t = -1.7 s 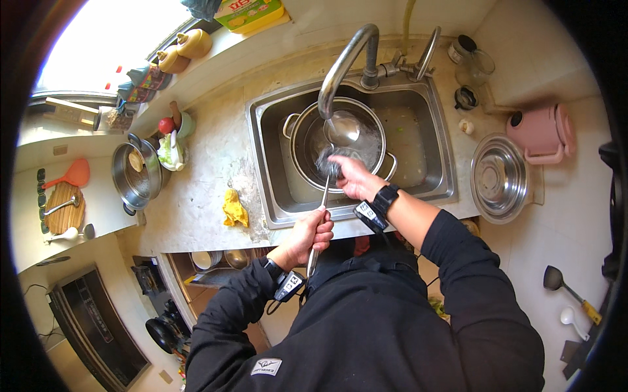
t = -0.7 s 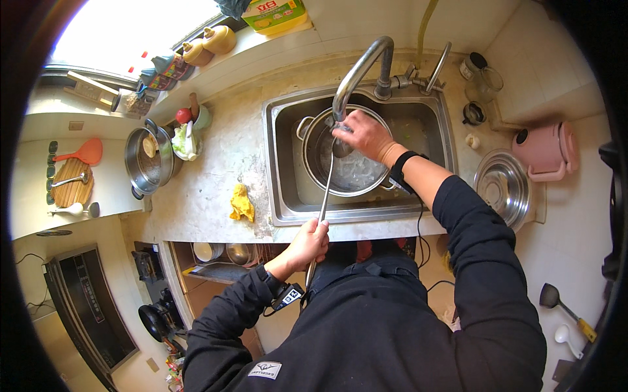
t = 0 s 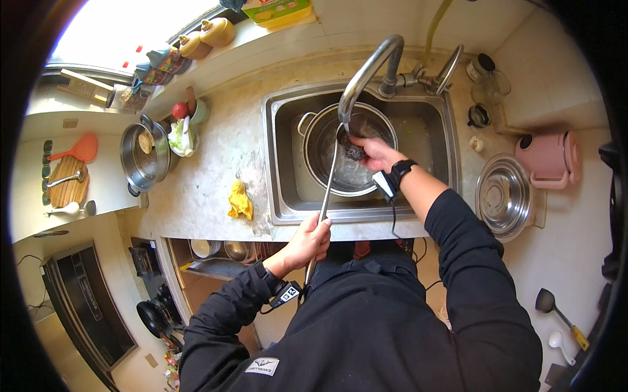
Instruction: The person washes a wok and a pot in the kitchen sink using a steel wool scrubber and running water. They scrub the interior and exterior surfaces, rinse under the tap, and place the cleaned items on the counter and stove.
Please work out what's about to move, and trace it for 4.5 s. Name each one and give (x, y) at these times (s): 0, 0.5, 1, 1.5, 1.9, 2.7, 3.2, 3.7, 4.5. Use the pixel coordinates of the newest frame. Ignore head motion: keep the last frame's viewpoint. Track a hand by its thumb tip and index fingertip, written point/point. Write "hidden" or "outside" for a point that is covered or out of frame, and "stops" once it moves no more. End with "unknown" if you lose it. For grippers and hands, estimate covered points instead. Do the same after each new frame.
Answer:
long steel ladle: (325, 203) (327, 179) (332, 190) (339, 221) (456, 294) (562, 319) (564, 300) (563, 290) (564, 303)
steel wool scrubber: (355, 150) (371, 156) (397, 147) (400, 163) (493, 267) (488, 362) (489, 364) (490, 366) (496, 348)
left hand: (330, 220)/(325, 228) (327, 225)/(326, 206) (319, 208)/(331, 207) (312, 238)/(317, 216) (437, 282)/(438, 259) (579, 320)/(576, 304) (580, 306)/(576, 290) (577, 297)/(576, 279) (540, 299)/(547, 284)
right hand: (349, 137)/(346, 136) (370, 159)/(372, 144) (394, 155)/(401, 137) (394, 162)/(405, 153) (495, 270)/(504, 259) (487, 366)/(492, 364) (489, 367)/(495, 366) (490, 369)/(495, 367) (498, 352)/(504, 347)

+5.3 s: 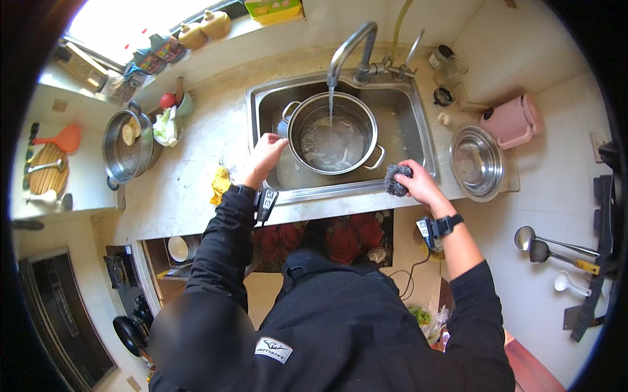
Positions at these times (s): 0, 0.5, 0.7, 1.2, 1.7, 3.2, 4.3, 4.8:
steel wool scrubber: (396, 180) (351, 158) (359, 162) (350, 172) (341, 182) (376, 124) (381, 139) (376, 170)
two-handled steel pot: (333, 133) (333, 133) (333, 131) (345, 126) (348, 124) (353, 122) (360, 122) (353, 123)
left hand: (287, 139)/(280, 138) (292, 113)/(291, 114) (295, 109)/(299, 114) (300, 113)/(305, 117) (303, 113)/(308, 120) (309, 113)/(313, 122) (311, 116)/(313, 124) (306, 117)/(309, 126)
right hand: (394, 176)/(397, 167) (356, 160)/(350, 152) (366, 160)/(358, 156) (361, 158)/(358, 156) (345, 185)/(339, 181) (385, 126)/(383, 117) (390, 136)/(389, 137) (380, 164)/(382, 162)

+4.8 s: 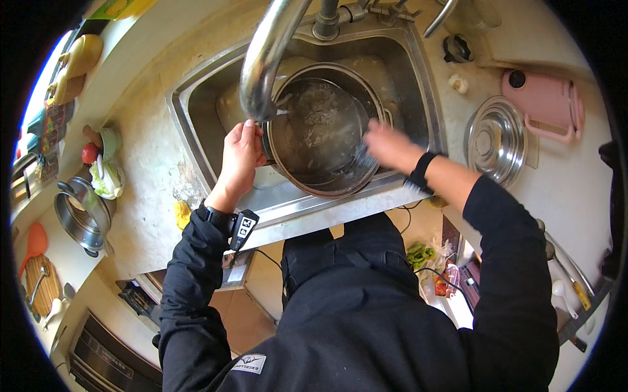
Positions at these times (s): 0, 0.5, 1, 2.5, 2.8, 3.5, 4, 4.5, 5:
steel wool scrubber: (365, 153) (375, 133) (342, 128) (360, 147) (355, 157) (287, 179) (267, 168) (266, 159) (269, 112)
left hand: (252, 118)/(261, 130) (255, 120)/(265, 132) (255, 118)/(264, 132) (253, 121)/(264, 135) (247, 126)/(257, 137) (236, 131)/(247, 141) (235, 133)/(244, 142) (235, 132)/(244, 144) (240, 132)/(249, 144)
right hand: (370, 145)/(371, 141) (384, 142)/(377, 133) (355, 129)/(349, 126) (361, 140)/(357, 139) (359, 152)/(358, 151) (294, 177)/(292, 178) (279, 176)/(281, 174) (272, 168)/(273, 162) (268, 114)/(268, 117)

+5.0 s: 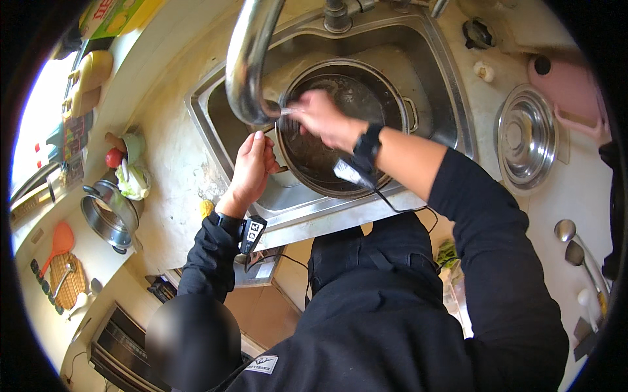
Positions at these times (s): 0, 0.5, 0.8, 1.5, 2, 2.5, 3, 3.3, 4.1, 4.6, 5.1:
steel wool scrubber: (289, 110) (297, 100) (328, 71) (342, 105) (338, 68) (354, 73) (371, 169) (396, 129) (337, 182) (399, 85) (378, 102)
two-handled steel pot: (341, 127) (349, 124) (350, 124) (346, 125) (345, 126) (347, 126) (347, 125) (343, 127) (340, 128) (333, 120) (300, 137)
left hand: (259, 132)/(270, 143) (268, 125)/(277, 136) (271, 127)/(280, 140) (270, 130)/(278, 142) (271, 131)/(279, 142) (271, 131)/(281, 143) (273, 131)/(282, 143) (271, 133)/(280, 145) (267, 138)/(276, 149) (253, 126)/(260, 136) (196, 127)/(202, 112)
right hand: (288, 112)/(289, 115) (294, 100)/(295, 102) (329, 66)/(328, 68) (352, 115)/(340, 104) (351, 77)/(341, 70) (369, 74)/(362, 68) (377, 164)/(379, 153) (408, 130)/(399, 121) (338, 184)/(335, 172) (402, 82)/(410, 83) (377, 101)/(371, 106)

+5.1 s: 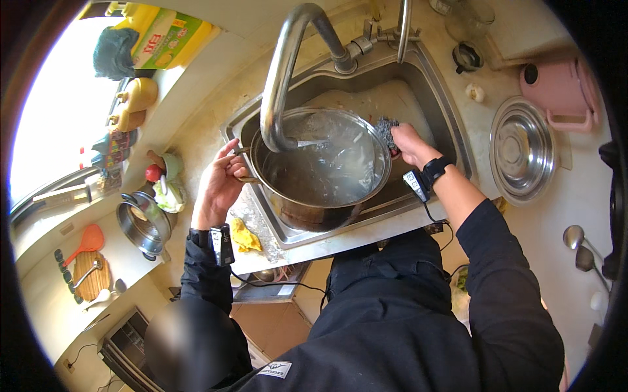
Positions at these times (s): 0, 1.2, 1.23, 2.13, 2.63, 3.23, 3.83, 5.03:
steel wool scrubber: (387, 132) (315, 206) (315, 205) (396, 102) (366, 148) (357, 147) (319, 126) hidden
two-handled steel pot: (319, 165) (254, 243) (255, 243) (341, 149) (334, 145) (343, 156) (348, 155) (346, 162)
left hand: (232, 153)/(237, 141) (157, 165)/(164, 149) (154, 167)/(160, 149) (276, 172)/(278, 169) (280, 172)/(285, 162) (288, 182)/(294, 171) (292, 184)/(298, 171) (293, 187)/(301, 177)
right hand: (386, 131)/(380, 136) (311, 207)/(307, 212) (311, 203)/(308, 208) (399, 99)/(398, 99) (371, 141)/(368, 130) (360, 155)/(354, 150) (317, 131)/(315, 123) (387, 177)/(385, 173)

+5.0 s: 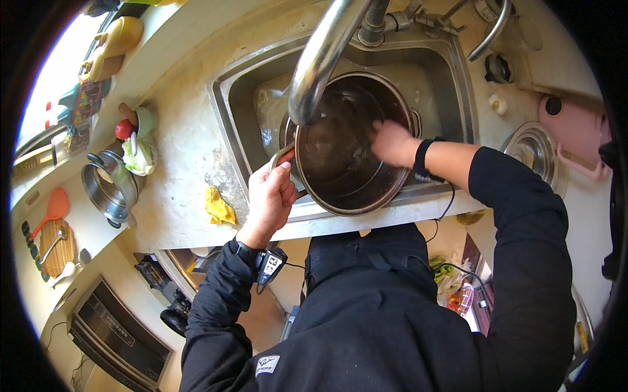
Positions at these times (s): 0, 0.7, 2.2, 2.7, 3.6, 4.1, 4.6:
steel wool scrubber: hidden (361, 194) (369, 181) (361, 189) (371, 108) (350, 184) (363, 187)
left hand: (287, 163)/(296, 151) (280, 145)/(301, 148) (295, 144)/(305, 156) (295, 147)/(297, 168) (291, 144)/(296, 164) (293, 140)/(301, 154) (294, 139)/(299, 158)
right hand: (383, 162)/(380, 158) (372, 185)/(368, 182) (374, 179)/(371, 171) (372, 189)/(365, 182) (382, 129)/(381, 126) (356, 189)/(350, 182) (371, 188)/(365, 179)

